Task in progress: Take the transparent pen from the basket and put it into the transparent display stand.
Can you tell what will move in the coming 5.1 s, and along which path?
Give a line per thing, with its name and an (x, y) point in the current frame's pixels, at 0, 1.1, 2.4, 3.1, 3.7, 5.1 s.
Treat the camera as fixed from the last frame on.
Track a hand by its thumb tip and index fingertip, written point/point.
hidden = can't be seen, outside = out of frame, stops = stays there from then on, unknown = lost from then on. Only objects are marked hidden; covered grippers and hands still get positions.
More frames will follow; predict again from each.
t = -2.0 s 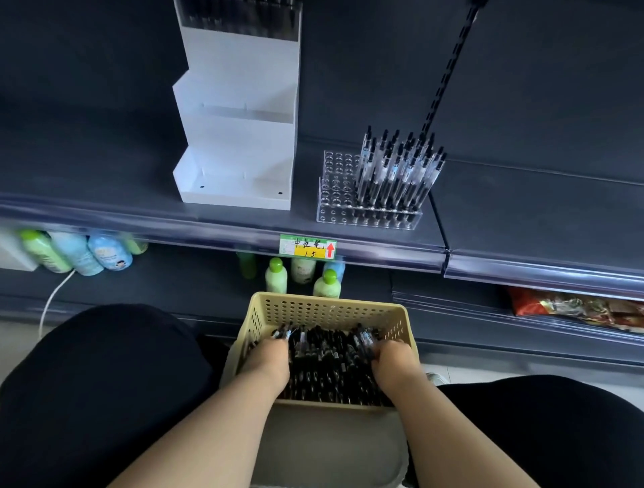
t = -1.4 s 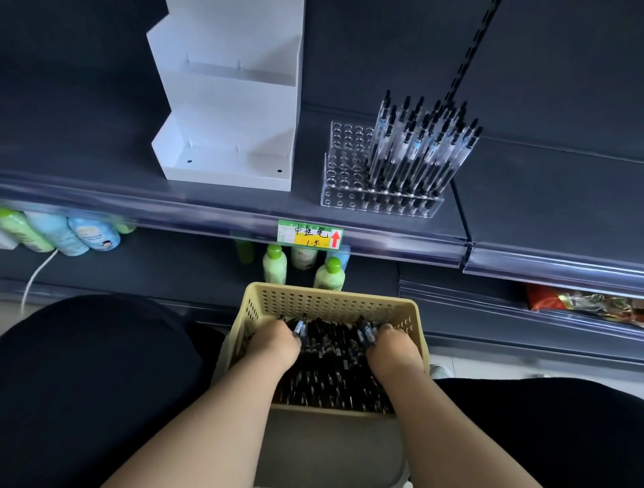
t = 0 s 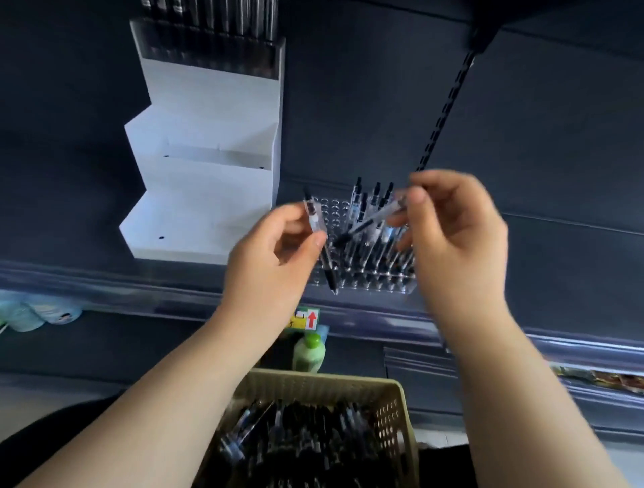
transparent pen with black ends: (320, 239) (293, 181) (346, 210) stops
transparent pen with black ends: (370, 221) (346, 213) (352, 208) stops
left hand: (324, 235)/(324, 210) (296, 176)/(294, 159) (343, 216)/(339, 213) (303, 295)/(307, 283) (226, 469)/(242, 456) (285, 406)/(278, 426)
right hand: (416, 188)/(411, 178) (351, 168)/(343, 162) (385, 177)/(352, 161) (363, 314)/(335, 292) (371, 463)/(353, 443) (365, 420)/(364, 407)

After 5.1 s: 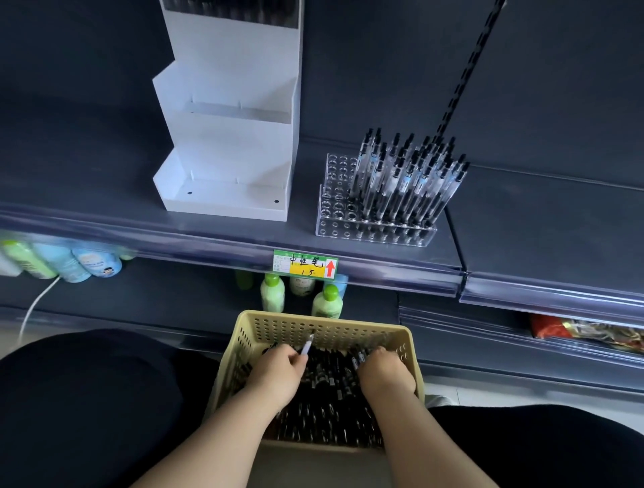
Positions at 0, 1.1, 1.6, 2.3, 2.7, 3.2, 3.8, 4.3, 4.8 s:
transparent pen with black ends: (305, 348) (351, 141) (341, 152) (341, 149) (350, 163) (363, 180) (358, 188) stops
transparent pen with black ends: hidden (402, 135) (375, 138) (358, 163) hidden hidden hidden hidden hidden
left hand: (305, 349)/(299, 366) (356, 146)/(361, 129) (348, 158)/(350, 147) (347, 157)/(350, 145) (358, 168)/(360, 158) (364, 191)/(364, 186) (328, 228)/(327, 207) (289, 354)/(299, 339) (261, 368)/(274, 347)
right hand: (379, 366)/(378, 356) (415, 91)/(432, 79) (373, 118)/(378, 101) (366, 144)/(364, 139) (371, 140)/(363, 139) (383, 136)/(372, 132) (346, 227)/(342, 231) (366, 383)/(357, 379) (389, 390)/(375, 376)

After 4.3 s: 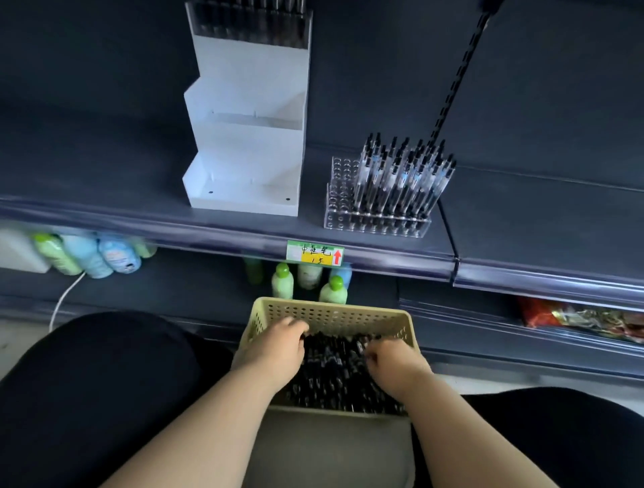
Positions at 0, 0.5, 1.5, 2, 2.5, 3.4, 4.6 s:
transparent pen with black ends: hidden hidden (295, 317) (336, 260) (340, 147) (300, 140) (353, 155)
transparent pen with black ends: hidden hidden (366, 322) (372, 263) (385, 119) (352, 163) hidden
left hand: (302, 334)/(310, 322) (275, 350)/(286, 333) (297, 317)/(295, 302) (340, 240)/(339, 215) (346, 120)/(342, 96) (304, 109)/(294, 90) (354, 136)/(355, 112)
right hand: (371, 360)/(363, 357) (392, 369)/(379, 358) (365, 329)/(363, 326) (371, 252)/(376, 238) (398, 90)/(399, 77) (366, 129)/(358, 116) (370, 122)/(359, 126)

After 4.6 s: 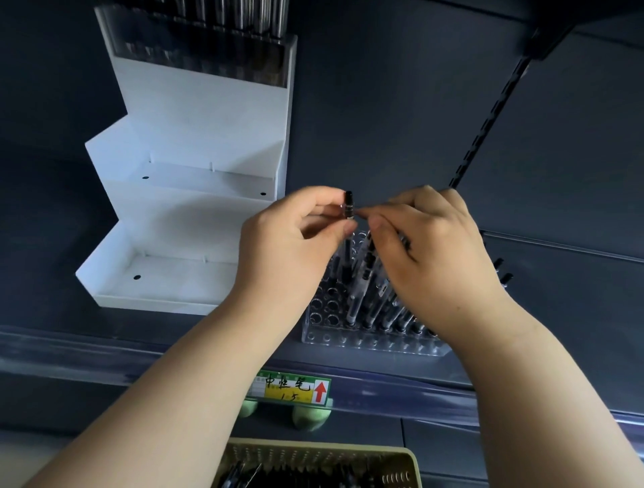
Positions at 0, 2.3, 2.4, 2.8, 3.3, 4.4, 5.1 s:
transparent pen with black ends: (347, 236) (339, 253) stops
transparent pen with black ends: hidden hidden outside outside (333, 423) (309, 253) (300, 246)
transparent pen with black ends: hidden outside outside (338, 486) outside (359, 244) (340, 271)
right hand: (380, 211)/(360, 209) outside outside outside/(347, 464) (403, 428)/(418, 480) (361, 215)/(359, 205) (362, 229)/(352, 219)

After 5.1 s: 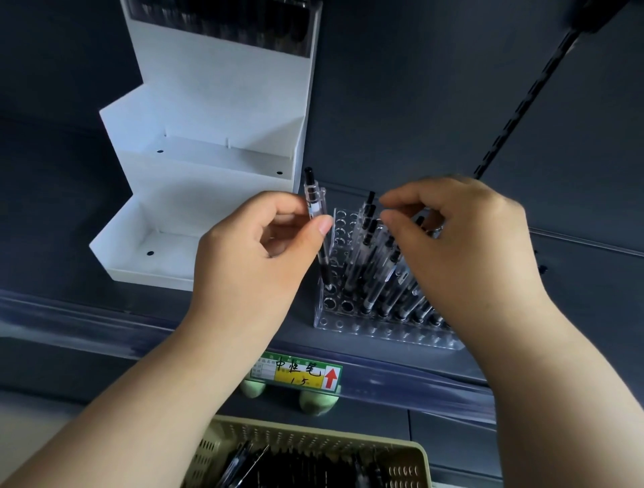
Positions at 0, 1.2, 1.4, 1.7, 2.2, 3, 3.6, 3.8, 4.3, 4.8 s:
transparent pen with black ends: (319, 226) (366, 264) (361, 271) (367, 271) (359, 271) stops
transparent pen with black ends: hidden hidden hidden hidden hidden hidden hidden hidden (284, 472) (278, 421)
left hand: (328, 218)/(324, 216) (375, 258)/(370, 242) (375, 268)/(362, 261) (374, 278)/(360, 272) (335, 314)/(333, 287) outside/(256, 475) outside/(222, 459) (207, 484)/(229, 457) outside/(282, 471) (289, 429)/(281, 389)
right hand: (385, 211)/(376, 200) (424, 212)/(385, 196) (426, 210)/(389, 195) (428, 213)/(391, 199) (406, 321)/(371, 297) outside (377, 487)/(373, 482) outside outside/(392, 480) (447, 459)/(488, 466)

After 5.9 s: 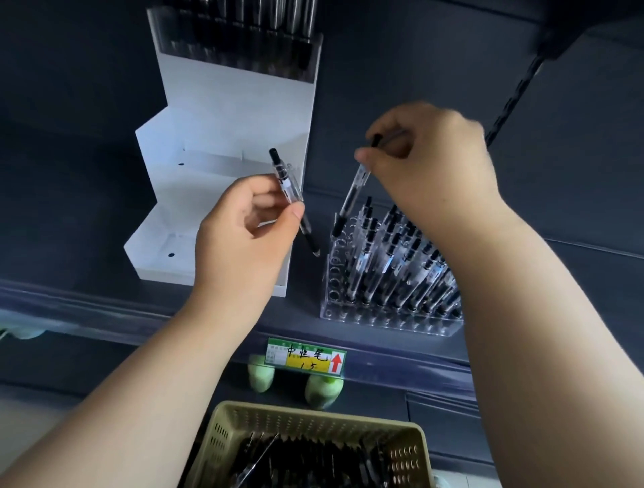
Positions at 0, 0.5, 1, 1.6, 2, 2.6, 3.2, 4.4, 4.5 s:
transparent pen with black ends: (294, 202) (290, 209) (290, 210) (315, 214) (342, 220) (349, 238) hidden (342, 229) (342, 229)
transparent pen with black ends: (355, 188) (349, 210) (346, 222) stops
left hand: (302, 203)/(296, 185) (296, 208)/(291, 189) (297, 210)/(290, 190) (320, 217)/(319, 197) (341, 226)/(344, 203) (349, 242)/(347, 231) (331, 261)/(336, 245) (329, 471)/(338, 455) (336, 465)/(344, 452)
right hand: (357, 144)/(365, 133) (348, 167)/(354, 162) (372, 166)/(344, 164) (393, 184)/(352, 190) (394, 176)/(353, 179) (392, 181)/(351, 185) (371, 207)/(332, 202) outside/(383, 484) outside/(374, 479)

